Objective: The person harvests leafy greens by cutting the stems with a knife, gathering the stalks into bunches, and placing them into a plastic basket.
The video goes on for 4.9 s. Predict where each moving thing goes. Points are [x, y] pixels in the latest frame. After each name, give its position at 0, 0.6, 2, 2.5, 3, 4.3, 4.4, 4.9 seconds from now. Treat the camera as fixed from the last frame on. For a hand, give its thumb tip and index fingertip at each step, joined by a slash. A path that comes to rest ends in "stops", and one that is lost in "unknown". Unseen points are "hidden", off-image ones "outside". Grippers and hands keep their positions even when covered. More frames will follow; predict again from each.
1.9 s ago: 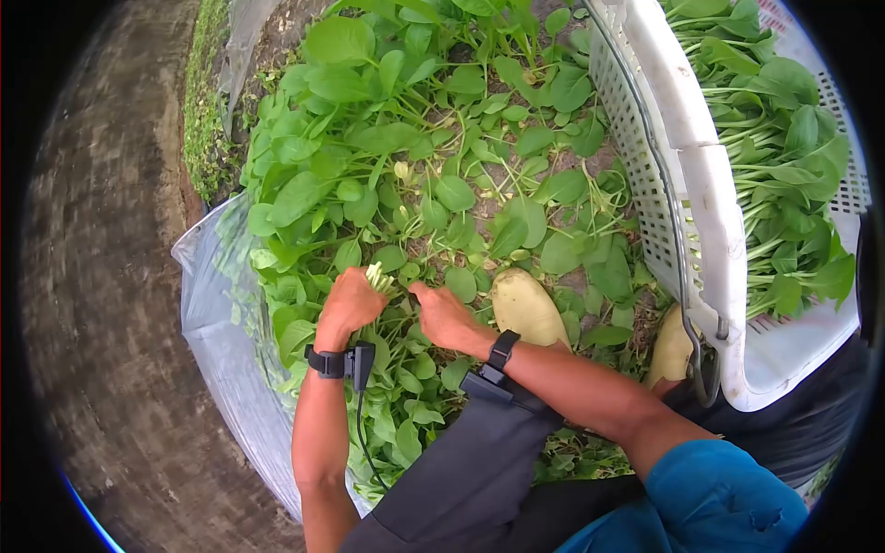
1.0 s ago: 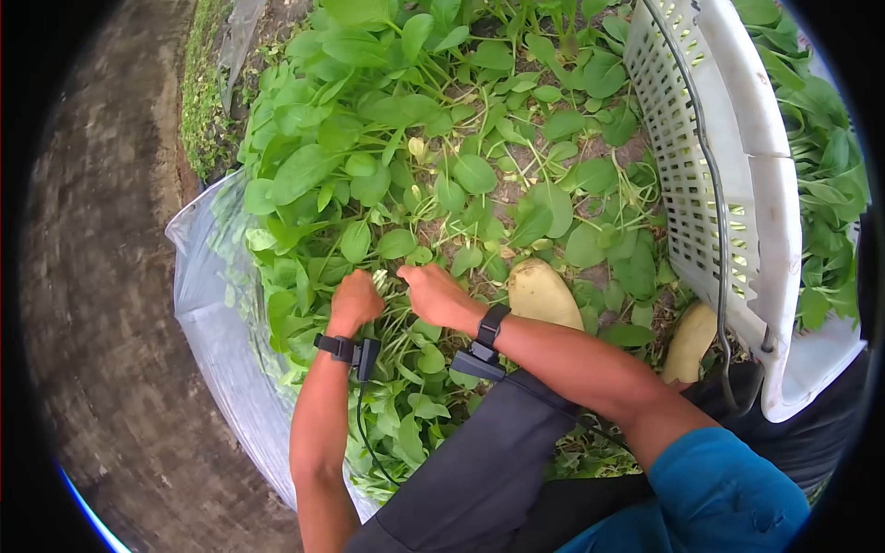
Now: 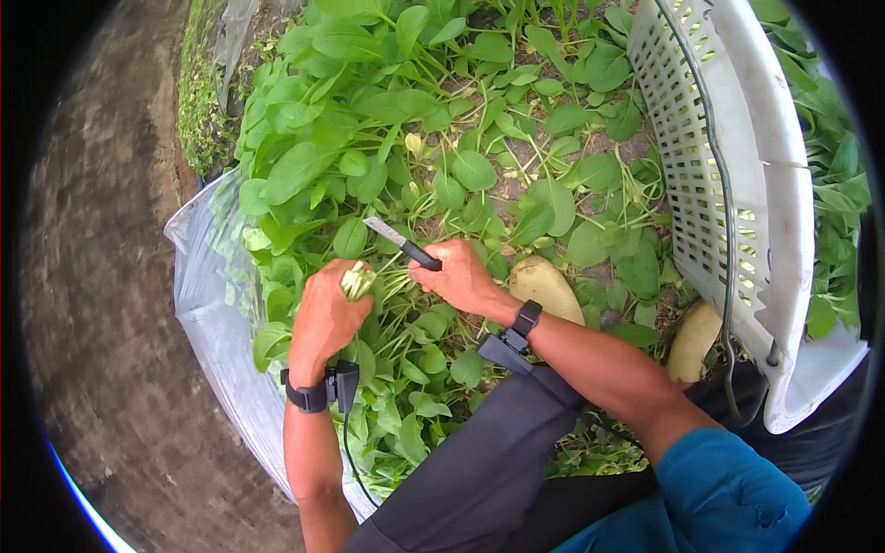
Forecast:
black-handled knife: [405, 245] [416, 237] [430, 240] [415, 290] [414, 300] [409, 261] [434, 239] [423, 247]
large bunch of leafy greens: [343, 296] [374, 313] [391, 313] [356, 337] [370, 326] [360, 326] stops
left hand: [369, 299]/[363, 270] [408, 297]/[399, 267] [416, 289]/[407, 270] [381, 339]/[375, 317] [384, 334]/[372, 324] [378, 336]/[377, 313] [380, 337]/[379, 313] [385, 327]/[385, 293]
right hand: [412, 273]/[417, 274] [414, 295]/[410, 270] [420, 286]/[423, 290] [437, 317]/[427, 295] [433, 313]/[414, 294] [408, 308]/[398, 284] [420, 293]/[412, 272] [412, 299]/[412, 287]

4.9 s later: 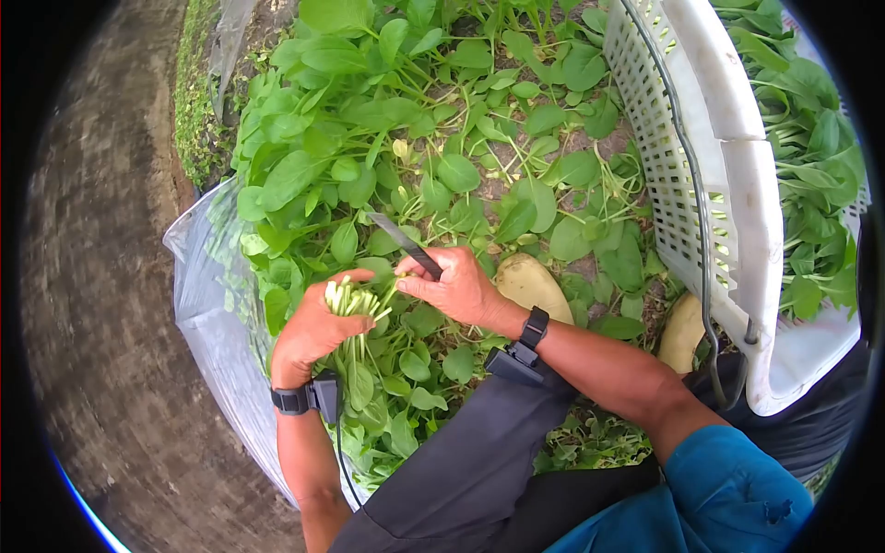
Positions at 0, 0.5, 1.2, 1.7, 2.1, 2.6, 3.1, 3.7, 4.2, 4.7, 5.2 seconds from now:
black-handled knife: [409, 246] [405, 237] [440, 321] [414, 317] [405, 300] [383, 277] [437, 187] [397, 193] [382, 303] [450, 288] hidden
large bunch of leafy greens: [354, 318] [363, 311] [370, 346] [372, 352] [362, 354] [326, 345] [389, 339] [398, 334] [344, 294] [316, 365] [375, 392]
left hand: [375, 323]/[375, 291] [386, 308]/[385, 280] [385, 361]/[383, 344] [387, 368]/[375, 356] [378, 370]/[380, 347] [356, 342]/[351, 303] [416, 335]/[415, 303] [417, 322]/[411, 287] [324, 258]/[326, 223] [321, 337]/[313, 311] [388, 400]/[387, 380]
right hand: [400, 296]/[400, 284] [390, 285]/[392, 290] [459, 330]/[448, 322] [435, 328]/[421, 322] [418, 320]/[415, 308] [398, 309]/[407, 302] [422, 231]/[427, 232] [385, 232]/[377, 203] [375, 332]/[367, 247] [450, 299]/[442, 271] [445, 361]/[432, 357]

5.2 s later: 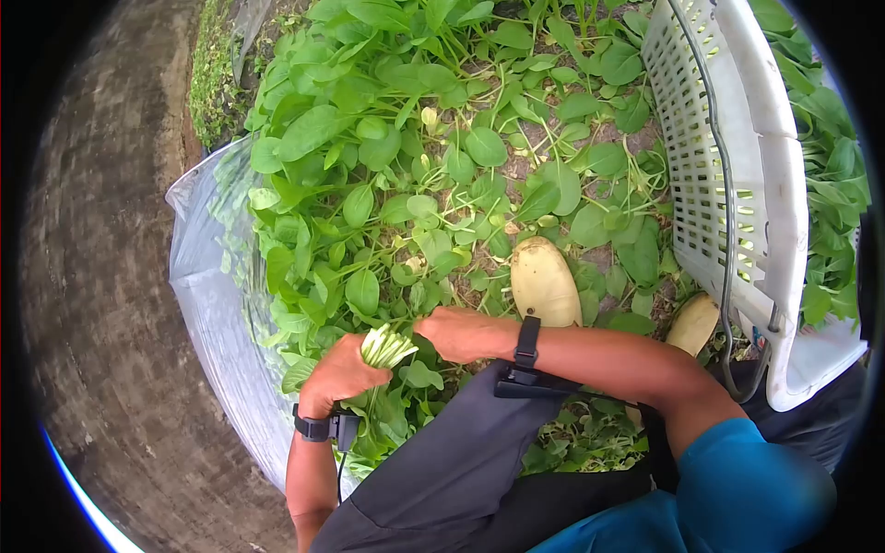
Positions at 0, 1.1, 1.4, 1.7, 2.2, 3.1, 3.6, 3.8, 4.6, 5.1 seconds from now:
black-handled knife: hidden [437, 254] [452, 224] [438, 225] [471, 196] [512, 106] [494, 72] [493, 70] [501, 107] [472, 108]
large bunch of leafy greens: [373, 364] [319, 368] [364, 347] [332, 306] [408, 308] [440, 74] [399, 48] [393, 54] [379, 70] [371, 73]
left hand: [387, 374]/[388, 353] [336, 363]/[329, 327] [378, 345]/[372, 297] [359, 293]/[350, 261] [434, 297]/[427, 245] [449, 95]/[462, 66] [406, 61]/[425, 30] [402, 67]/[417, 46] [391, 84]/[414, 61] [383, 89]/[409, 57]
right hand: [449, 339]/[436, 334] [434, 313]/[416, 265] [408, 283]/[410, 273] [422, 268]/[428, 262] [424, 250]/[430, 235] [523, 123]/[519, 99] [502, 86]/[502, 64] [498, 84]/[498, 63] [506, 127]/[507, 104] [474, 111]/[475, 99]

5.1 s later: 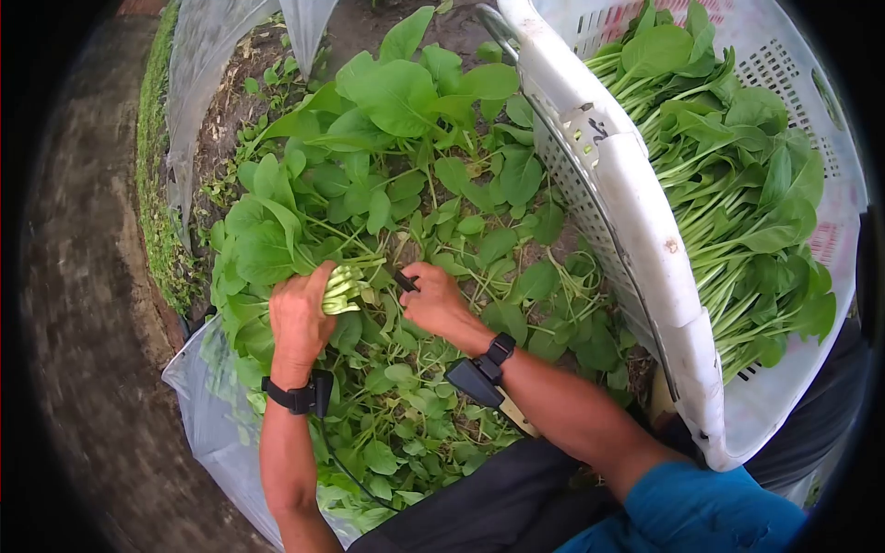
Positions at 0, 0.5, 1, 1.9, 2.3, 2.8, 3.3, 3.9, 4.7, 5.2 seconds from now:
black-handled knife: [402, 279] [421, 230] [419, 425] [391, 274] [394, 290] [387, 259] [413, 368] [415, 328] [384, 326] [427, 265]
large bunch of leafy greens: [304, 294] [293, 315] [314, 459] [314, 360] [334, 302] [340, 332] [354, 444] [354, 415] [324, 346] [331, 431]
left hand: [321, 303]/[329, 267] [317, 321]/[307, 280] [352, 452]/[322, 412] [347, 361]/[336, 330] [356, 314]/[346, 297] [352, 330]/[350, 304] [380, 434]/[358, 376] [363, 404]/[348, 370] [330, 345]/[320, 330] [343, 419]/[321, 385]
right hand: [405, 283]/[402, 267] [378, 275]/[376, 255] [427, 418]/[399, 417] [402, 298]/[398, 267] [406, 306]/[397, 282] [370, 294]/[371, 287] [419, 383]/[416, 363] [426, 349]/[425, 336] [398, 338]/[385, 318] [399, 318]/[399, 296]

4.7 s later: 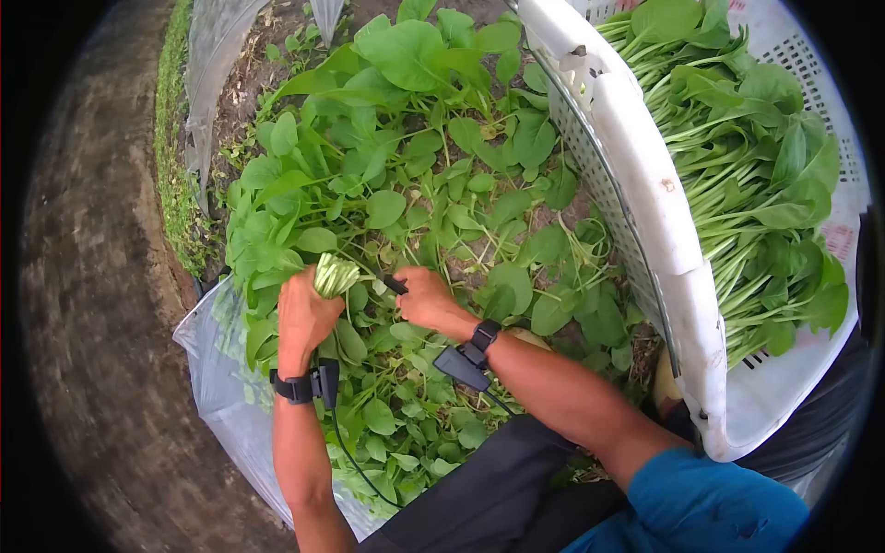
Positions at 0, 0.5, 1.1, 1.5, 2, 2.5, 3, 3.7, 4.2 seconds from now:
black-handled knife: [391, 282] [429, 208] [380, 263] [418, 316] [550, 343] [724, 367] [835, 370] [844, 334] [409, 494]
large bunch of leafy greens: [329, 297] [323, 376] [379, 380] [350, 377] [352, 459] hidden [838, 356] [793, 314] [793, 314]
left hand: [335, 296]/[326, 281] [336, 363]/[318, 327] [387, 364]/[359, 316] [350, 357]/[322, 321] [311, 445]/[289, 382] [425, 441]/[362, 368] [410, 468]/[366, 413] outside/[316, 539] [253, 550]/[251, 544]
right hand: [404, 295]/[393, 275] [397, 259]/[399, 238] [371, 318]/[382, 311] [397, 339]/[390, 320] [393, 500]/[369, 394] unknown

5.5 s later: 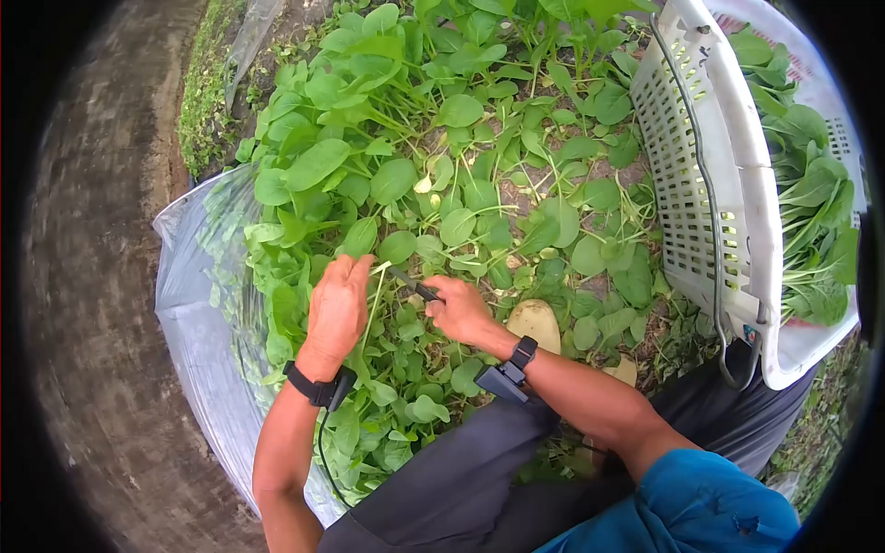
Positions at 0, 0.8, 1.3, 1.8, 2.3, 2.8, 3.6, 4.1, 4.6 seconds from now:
black-handled knife: [416, 286] [406, 297] [395, 292] [389, 304] [395, 306] [393, 325] [391, 329] [397, 357] [398, 354]
small bunch of leafy greens: [368, 301] [358, 300] [361, 291] [362, 305] [355, 302] [347, 326] [343, 333] [307, 352] [372, 364]
left hand: [359, 287]/[368, 267] [392, 293]/[377, 293] [374, 293]/[369, 288] [383, 312]/[370, 304] [369, 300]/[364, 295] [365, 330]/[354, 323] [356, 330]/[354, 324] [319, 321]/[324, 313] [386, 368]/[378, 359]
right hand: [435, 302]/[427, 287] [422, 311]/[406, 291] [409, 305]/[396, 289] [403, 317]/[395, 303] [408, 320]/[401, 309] [408, 337]/[390, 320] [406, 336]/[395, 326] [408, 345]/[400, 340] [409, 356]/[398, 351]

